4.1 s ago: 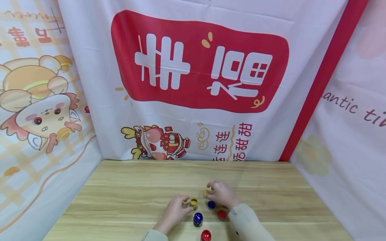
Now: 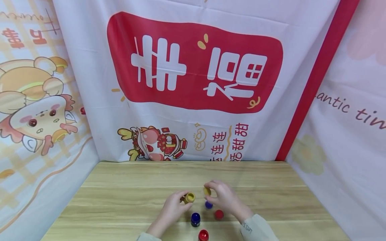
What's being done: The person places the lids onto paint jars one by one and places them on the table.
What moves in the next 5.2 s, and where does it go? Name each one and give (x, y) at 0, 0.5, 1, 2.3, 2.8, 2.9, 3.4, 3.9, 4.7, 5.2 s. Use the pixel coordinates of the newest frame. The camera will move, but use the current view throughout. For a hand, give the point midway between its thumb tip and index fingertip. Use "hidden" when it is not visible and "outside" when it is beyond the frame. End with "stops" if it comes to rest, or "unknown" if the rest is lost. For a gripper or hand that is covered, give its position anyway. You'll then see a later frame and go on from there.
yellow jar lid: (207, 191) (202, 192) stops
left hand: (189, 197) (192, 196) (195, 197) stops
right hand: (201, 191) (197, 192) (195, 194) (195, 196) (197, 196) (197, 194) (196, 196) (196, 197) (198, 195) (197, 194)

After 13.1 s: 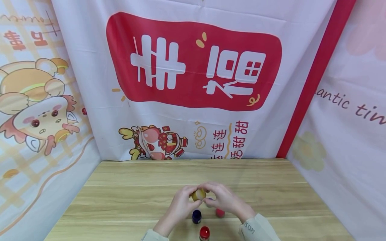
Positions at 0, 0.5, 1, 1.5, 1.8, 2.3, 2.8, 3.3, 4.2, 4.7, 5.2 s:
yellow jar lid: (201, 193) (201, 194) (201, 194) (201, 194) (201, 194) (201, 194) (201, 193) (201, 193) (201, 193) (197, 194) (194, 195)

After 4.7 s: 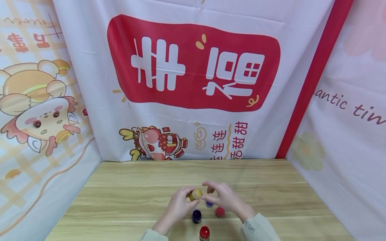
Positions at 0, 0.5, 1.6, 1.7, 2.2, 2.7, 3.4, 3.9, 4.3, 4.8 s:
yellow paint jar: (193, 195) (189, 196) (183, 199) (183, 200) (181, 203) (180, 204) stops
yellow jar lid: (197, 193) (194, 194) (186, 197) (186, 198) (182, 201) stops
left hand: (195, 194) (191, 195) (185, 199) (184, 199) (182, 202) (181, 203) (181, 202) (186, 200) (191, 204) (194, 213)
right hand: (199, 190) (202, 190) (206, 192) (206, 192) (205, 193) (205, 194) stops

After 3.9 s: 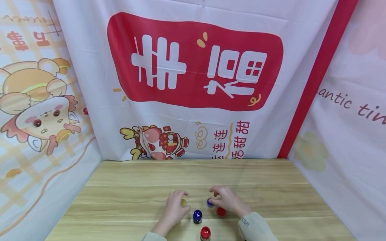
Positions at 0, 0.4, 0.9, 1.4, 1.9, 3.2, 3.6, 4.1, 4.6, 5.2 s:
blue paint jar: (197, 216) (197, 216) (197, 216) (197, 216) (197, 215) (192, 206) (193, 201) (194, 198) stops
blue jar lid: (210, 202) (210, 202) (210, 202) (210, 201) (211, 202) (211, 196) (207, 193) (204, 192) (201, 194) (200, 195)
left hand: (186, 200) (192, 204) (195, 213) (195, 216) (196, 217) (193, 206) (193, 201) (195, 198) stops
right hand: (206, 195) (207, 195) (206, 196) (205, 199) (204, 201) (205, 196) (202, 192) (199, 192) (197, 193) (196, 194)

